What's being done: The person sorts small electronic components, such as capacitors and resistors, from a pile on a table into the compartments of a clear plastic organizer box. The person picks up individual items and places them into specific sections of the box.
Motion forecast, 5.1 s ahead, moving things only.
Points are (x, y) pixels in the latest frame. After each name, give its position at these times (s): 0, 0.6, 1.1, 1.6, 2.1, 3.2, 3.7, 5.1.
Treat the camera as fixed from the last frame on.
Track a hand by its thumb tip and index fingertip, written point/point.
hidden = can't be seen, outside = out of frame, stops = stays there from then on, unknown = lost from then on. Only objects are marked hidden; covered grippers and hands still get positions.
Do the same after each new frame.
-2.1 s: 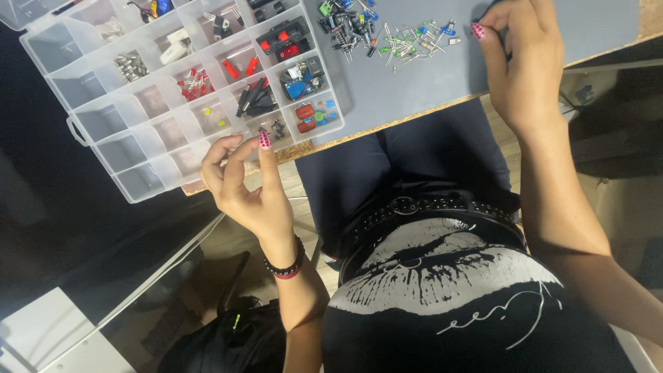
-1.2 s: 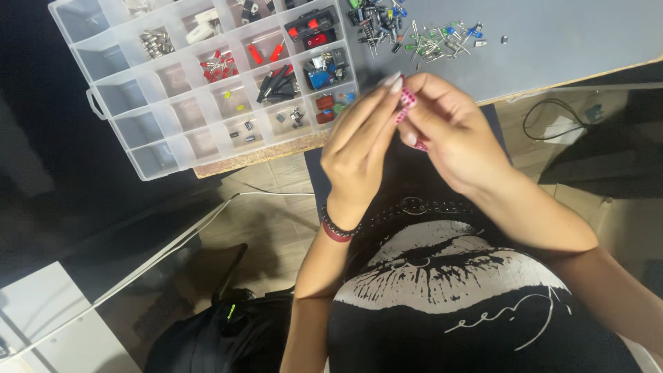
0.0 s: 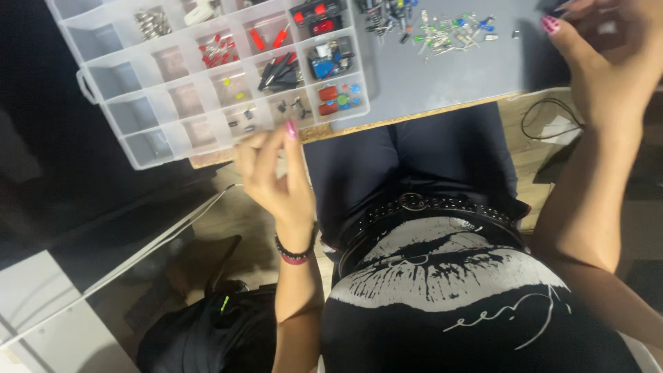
small silver and black capacitor: (516, 34) (516, 34) (518, 24) (390, 120) (356, 148) (357, 156) (283, 100) hidden
small silver cylindrical capacitor: (491, 37) (491, 37) (491, 37) (491, 37) (491, 37) (491, 37) (491, 37) (469, 63)
left hand: (290, 131)/(291, 126) (397, 153)/(416, 134) (393, 138)/(416, 125) (374, 138)/(390, 119) (375, 159)/(363, 133) (363, 162)/(360, 155) (281, 112)/(273, 99) (392, 152)/(395, 144)
right hand: (549, 21)/(594, 10) (507, 44)/(531, 18) (523, 25)/(528, 33) (395, 124)/(404, 110) (363, 144)/(355, 143) (376, 159)/(364, 154) (526, 31)/(506, 24) (475, 66)/(466, 69)

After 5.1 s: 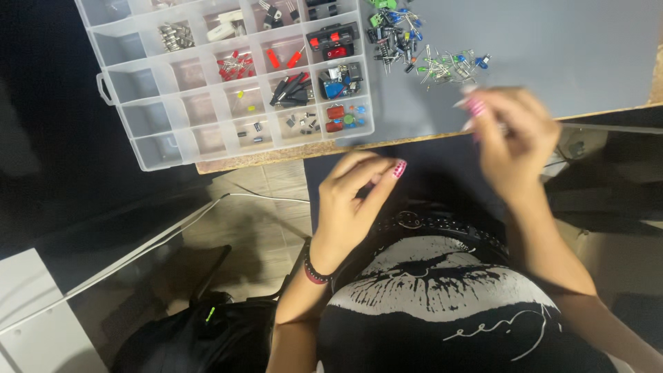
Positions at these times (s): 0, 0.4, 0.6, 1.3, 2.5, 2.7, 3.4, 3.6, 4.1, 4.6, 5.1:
small silver cylindrical capacitor: (469, 97) (400, 157) (393, 158) (389, 152) hidden hidden hidden hidden hidden hidden hidden
blue LED: (483, 64) (483, 64) (483, 64) (483, 64) (483, 64) (477, 61) (480, 35) (477, 43) (382, 131) (357, 142) (347, 141)
left hand: (396, 171)/(399, 165) (388, 177)/(408, 162) (379, 163)/(396, 142) (390, 155)/(403, 146) (335, 99)/(334, 92) (340, 105)/(339, 97) (330, 128)/(327, 110) (330, 133)/(329, 111) (375, 143)/(388, 141) (346, 154)/(360, 162) (348, 155)/(350, 168)
right hand: (475, 101)/(466, 102) (404, 153)/(413, 149) (403, 148)/(412, 141) (394, 149)/(388, 143) (479, 69)/(490, 58) (483, 65)/(486, 62) (505, 37)/(502, 42) (511, 37)/(504, 44) (391, 131)/(385, 135) (368, 144)/(364, 151) (355, 145)/(351, 149)

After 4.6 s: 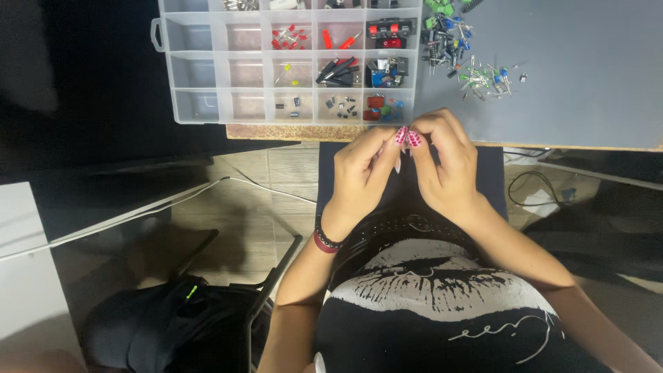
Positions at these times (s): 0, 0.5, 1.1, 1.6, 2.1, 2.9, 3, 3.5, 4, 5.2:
blue LED: (406, 128) (394, 128) (256, 52) (240, 26) (248, 47) stops
blue LED: (503, 73) (503, 73) (503, 73) (503, 73) (503, 73) (503, 73) (502, 74) (527, 52) (468, 105) (444, 115)
left hand: (395, 137)/(406, 148) (392, 141)/(390, 154) (248, 67)/(251, 73) (238, 31)/(234, 27) (240, 54)/(239, 49) (474, 140)/(474, 137) (471, 139)/(472, 136) (470, 143)/(473, 139) (459, 123)/(466, 110) (433, 128)/(435, 138)
right hand: (417, 132)/(409, 140) (402, 132)/(394, 137) (435, 130)/(419, 130) (484, 115)/(462, 118) (504, 98)/(514, 105) (505, 85)/(517, 71) (503, 83)/(515, 72) (529, 58)/(540, 59) (473, 111)/(477, 108) (451, 108)/(442, 141)

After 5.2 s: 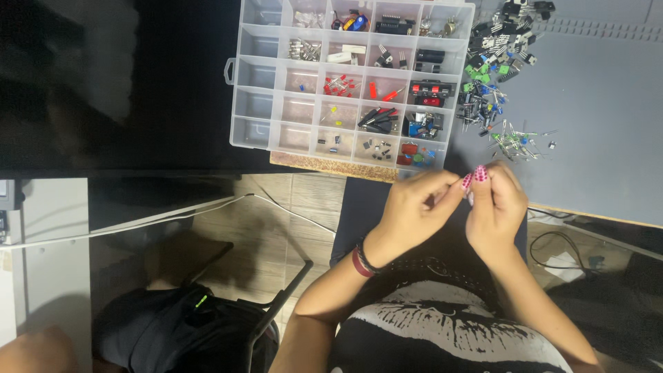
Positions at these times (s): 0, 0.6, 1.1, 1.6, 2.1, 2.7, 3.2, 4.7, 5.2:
blue LED: (473, 172) (346, 121) (300, 74) stops
blue LED: (523, 140) (523, 140) (523, 140) hidden hidden (524, 137) (532, 125) (440, 159) (445, 171)
left hand: (462, 183)/(463, 192) (342, 131)/(337, 131) (295, 75)/(297, 63) (343, 117)/(338, 108) (417, 160)/(421, 148) (477, 192)/(491, 182) (477, 186)/(486, 170) (430, 168)/(431, 174) (435, 180)/(434, 192)
right hand: (481, 166)/(470, 194) (480, 170)/(479, 167) (485, 173)/(488, 174) (530, 154)/(540, 147) (538, 151)/(548, 142) (531, 145)/(540, 137) (543, 129)/(542, 128) (445, 164)/(431, 171) (455, 171)/(435, 179)

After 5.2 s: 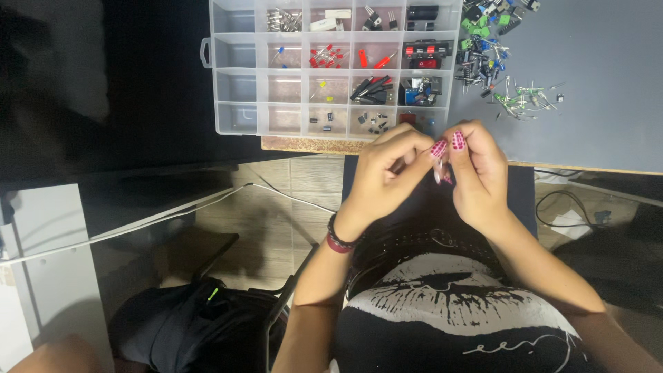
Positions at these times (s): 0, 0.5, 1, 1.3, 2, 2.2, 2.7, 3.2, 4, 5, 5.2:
blue LED: (448, 139) (403, 132) (277, 57) (282, 66) stops
small round silver and black capacitor: (560, 98) (560, 98) (560, 98) (560, 98) (560, 98) (564, 103) (578, 106) (513, 113) (433, 167) (365, 116) (372, 121)
left hand: (438, 149)/(438, 162) (390, 136)/(394, 137) (283, 58)/(279, 47) (345, 80)/(336, 69) (499, 162)/(510, 158) (497, 161)/(506, 157) (496, 164)/(509, 149) (459, 162)/(472, 144) (427, 174)/(443, 165) (361, 125)/(364, 110) (378, 129)/(375, 121)
right hand: (459, 137)/(437, 148) (440, 144)/(437, 134) (497, 141)/(496, 148) (571, 122)/(575, 125) (568, 106)/(574, 103) (575, 106)/(579, 105) (579, 111)/(591, 122) (516, 120)/(516, 112) (446, 172)/(446, 166) (510, 137)/(511, 135) (531, 139)/(552, 130)

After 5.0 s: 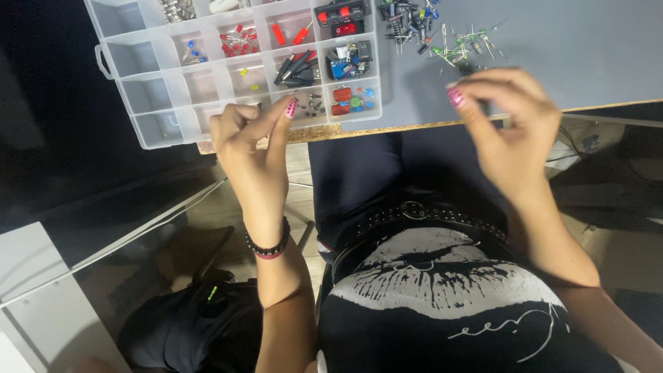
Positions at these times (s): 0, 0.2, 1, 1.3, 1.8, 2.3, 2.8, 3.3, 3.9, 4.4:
small clear LED: hidden hidden (480, 81) (425, 130) (357, 169) (336, 153) (361, 148) (353, 151) (181, 85) (177, 74)
left hand: (288, 110)/(286, 93) (299, 114)/(295, 105) (372, 119)/(376, 110) (400, 136)/(403, 110) (362, 169)/(359, 161) (321, 146)/(323, 167) (351, 155)/(345, 133) (347, 163)/(344, 156) (179, 98)/(179, 99) (179, 87)/(175, 75)
right hand: (453, 93)/(454, 91) (482, 89)/(502, 75) (484, 88)/(490, 91) (428, 134)/(430, 131) (365, 177)/(364, 158) (348, 160)/(342, 149) (376, 144)/(366, 157) (369, 152)/(359, 169) (371, 155)/(371, 167) (384, 149)/(388, 158)

